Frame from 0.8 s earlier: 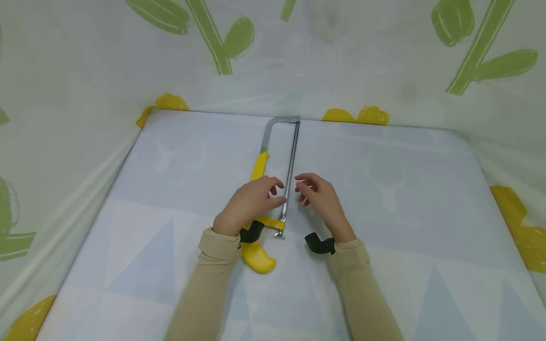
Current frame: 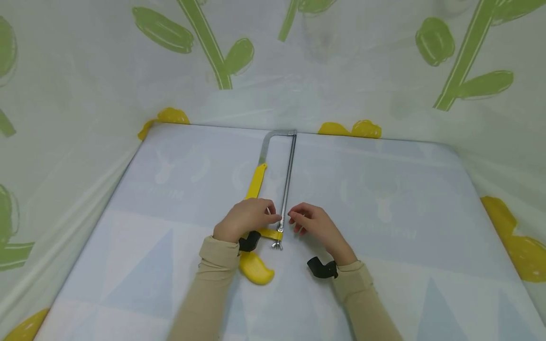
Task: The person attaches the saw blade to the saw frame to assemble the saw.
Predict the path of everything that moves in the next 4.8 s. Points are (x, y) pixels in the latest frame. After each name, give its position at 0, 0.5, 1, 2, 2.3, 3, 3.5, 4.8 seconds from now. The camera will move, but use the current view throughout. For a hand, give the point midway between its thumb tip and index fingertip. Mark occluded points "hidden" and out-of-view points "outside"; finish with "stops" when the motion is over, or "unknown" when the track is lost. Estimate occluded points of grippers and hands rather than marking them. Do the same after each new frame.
left hand: (274, 220) (273, 219) (273, 224) (276, 235) stops
right hand: (287, 216) (283, 227) (285, 236) (282, 258) stops

